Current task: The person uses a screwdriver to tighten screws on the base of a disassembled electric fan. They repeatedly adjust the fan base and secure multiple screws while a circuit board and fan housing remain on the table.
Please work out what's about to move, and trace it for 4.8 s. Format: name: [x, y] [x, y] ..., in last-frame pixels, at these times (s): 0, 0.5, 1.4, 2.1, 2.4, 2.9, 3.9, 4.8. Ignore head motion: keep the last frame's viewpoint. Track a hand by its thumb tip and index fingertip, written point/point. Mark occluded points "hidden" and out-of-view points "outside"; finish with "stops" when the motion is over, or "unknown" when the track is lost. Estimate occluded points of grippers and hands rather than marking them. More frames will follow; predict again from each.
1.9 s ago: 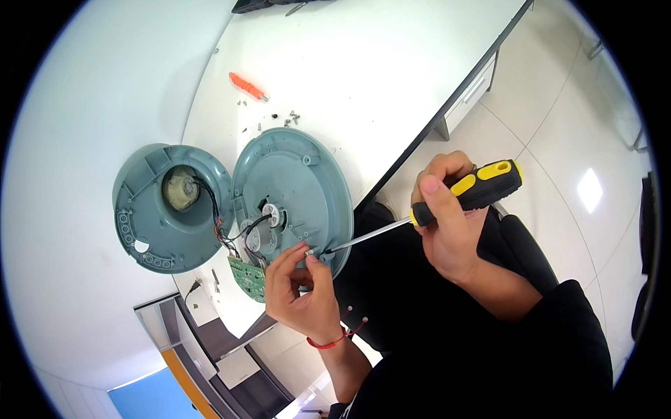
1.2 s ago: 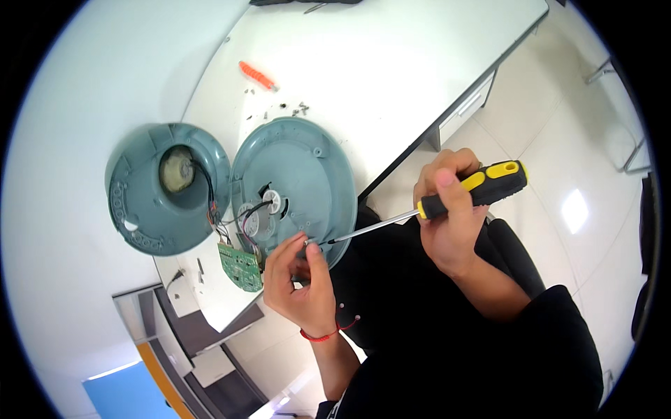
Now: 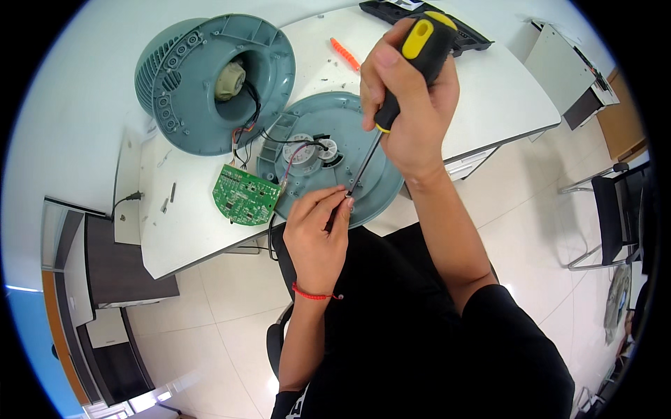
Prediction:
black and yellow screwdriver: [413, 69] [390, 72] [349, 88] [320, 150] [317, 145] [313, 142] [318, 168] [300, 131]
round gray-blue fan base plate: [330, 161] [330, 161] [330, 161] [330, 161] [330, 161] [330, 161] [332, 177] [341, 166]
left hand: [345, 201]/[340, 193] [347, 200]/[341, 192] [348, 200]/[342, 192] [351, 199]/[344, 195] [351, 204]/[345, 198] [350, 209]/[339, 203] [367, 233]/[343, 229] [364, 226]/[343, 222]
right hand: [386, 51]/[382, 41] [352, 79]/[354, 57] [308, 120]/[324, 99] [307, 52]/[265, 83] [237, 39]/[212, 54] [215, 29]/[204, 38] [219, 32]/[220, 36] outside/[109, 99]

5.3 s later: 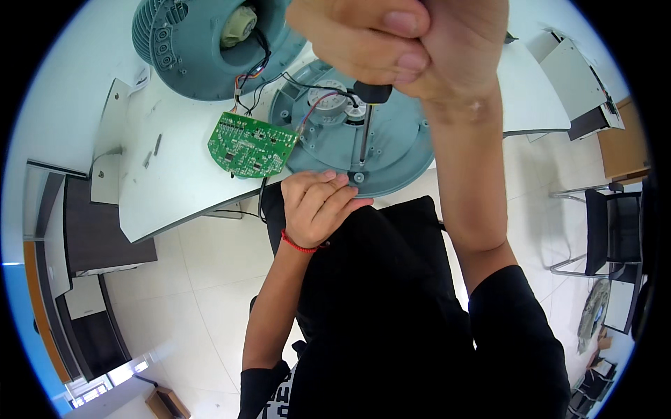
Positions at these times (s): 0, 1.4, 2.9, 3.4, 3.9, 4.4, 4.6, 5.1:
black and yellow screwdriver: [372, 93] [374, 95] [373, 147] [375, 147] [376, 149] [382, 99] [375, 102] [399, 96]
left hand: [364, 202]/[349, 190] [366, 200]/[352, 189] [368, 164]/[354, 163] [357, 169]/[354, 168] [360, 168]/[359, 166] [364, 167]/[363, 163] [367, 165]/[361, 164] [369, 161]/[365, 155]

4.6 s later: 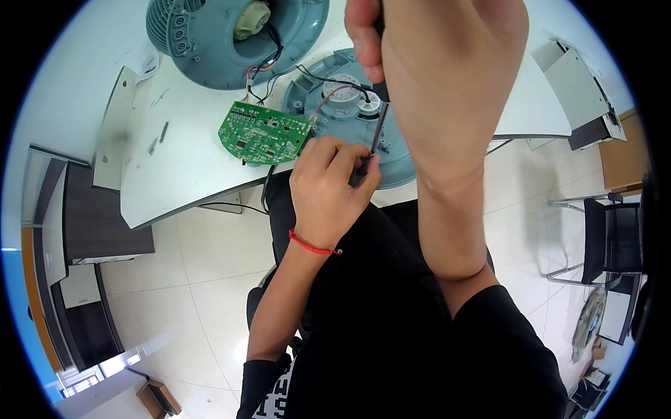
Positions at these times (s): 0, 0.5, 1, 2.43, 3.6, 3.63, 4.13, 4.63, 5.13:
black and yellow screwdriver: [382, 91] [405, 80] [390, 69] [395, 70] [364, 55] [363, 55] [395, 75] [393, 41] [382, 37]
round gray-blue fan base plate: [356, 120] [357, 114] [351, 114] [347, 112] [341, 117] [341, 117] [345, 116] [342, 119] [338, 121]
left hand: [369, 159]/[364, 158] [371, 156]/[368, 150] [373, 153]/[369, 149] [378, 153]/[372, 146] [377, 176]/[357, 182] [378, 178]/[357, 183] [373, 183]/[351, 188] stops

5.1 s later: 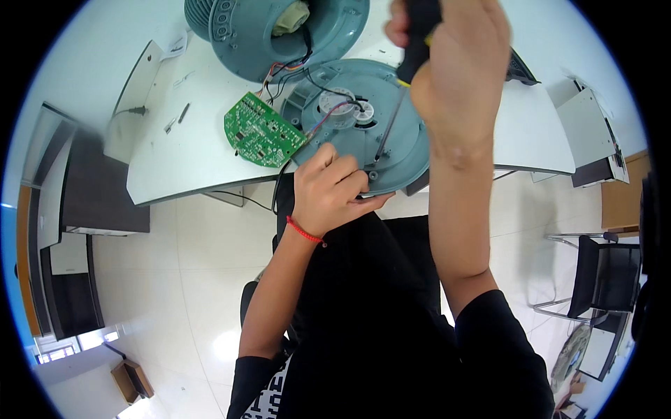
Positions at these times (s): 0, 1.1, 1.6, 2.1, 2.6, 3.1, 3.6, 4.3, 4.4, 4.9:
black and yellow screwdriver: [413, 58] [409, 58] [411, 64] [457, 44] [494, 48] [508, 46] [505, 52] [516, 39] [518, 39] [516, 50]
round gray-blue fan base plate: [356, 128] [356, 126] [357, 127] [372, 126] [361, 129] stops
left hand: [379, 192]/[354, 192] [380, 187]/[353, 192] [379, 188]/[352, 193] [384, 194]/[371, 188] [375, 190]/[373, 181] [375, 183]/[372, 179] [375, 186]/[371, 177] [381, 184]/[376, 174] [385, 179]/[378, 165] [390, 156]/[386, 157]
right hand: outside outside outside outside outside/[487, 3] [512, 2]/[511, 9] [519, 31]/[499, 16] [519, 7]/outside [523, 2]/outside [523, 3]/outside

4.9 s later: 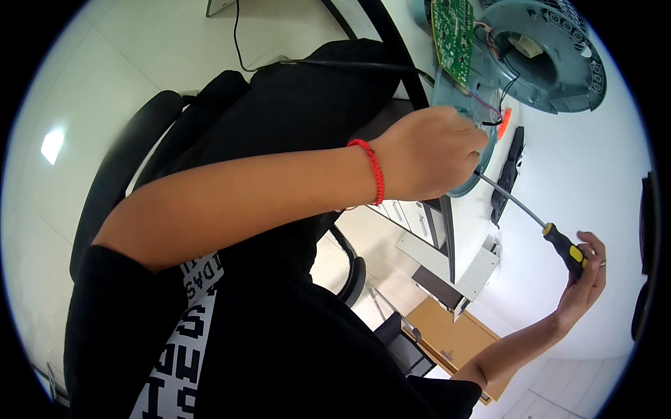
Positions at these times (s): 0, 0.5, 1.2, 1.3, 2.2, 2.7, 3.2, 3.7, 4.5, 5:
black and yellow screwdriver: [553, 235] [558, 233] [556, 239] [562, 229] [476, 200] [400, 181] hidden hidden hidden hidden
left hand: [457, 166]/[454, 162] [459, 164]/[449, 162] [459, 163]/[451, 161] [458, 163]/[450, 161] [388, 190]/[395, 185] [353, 143]/[373, 147] [116, 37]/[124, 32] [32, 140]/[52, 179] [55, 117]/[65, 155] [83, 123]/[75, 108]
right hand: [591, 254]/[590, 236] [586, 263]/[593, 244] [581, 264]/[591, 245] [577, 260]/[589, 238] [289, 226]/[292, 225] [279, 215]/[279, 206] [326, 164]/[320, 169] [294, 160]/[292, 164] [300, 159]/[301, 161] [313, 187]/[315, 185]

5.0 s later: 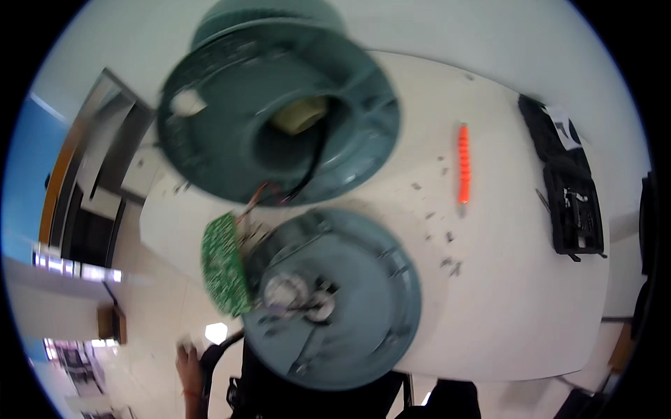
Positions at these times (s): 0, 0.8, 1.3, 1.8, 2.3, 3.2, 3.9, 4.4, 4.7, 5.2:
black and yellow screwdriver: hidden outside [499, 360] [496, 357] [491, 341] [488, 338] [472, 339] [475, 317] [479, 303] [479, 303]
left hand: [196, 361]/[189, 354] [315, 363]/[312, 358] [318, 361]/[313, 354] stops

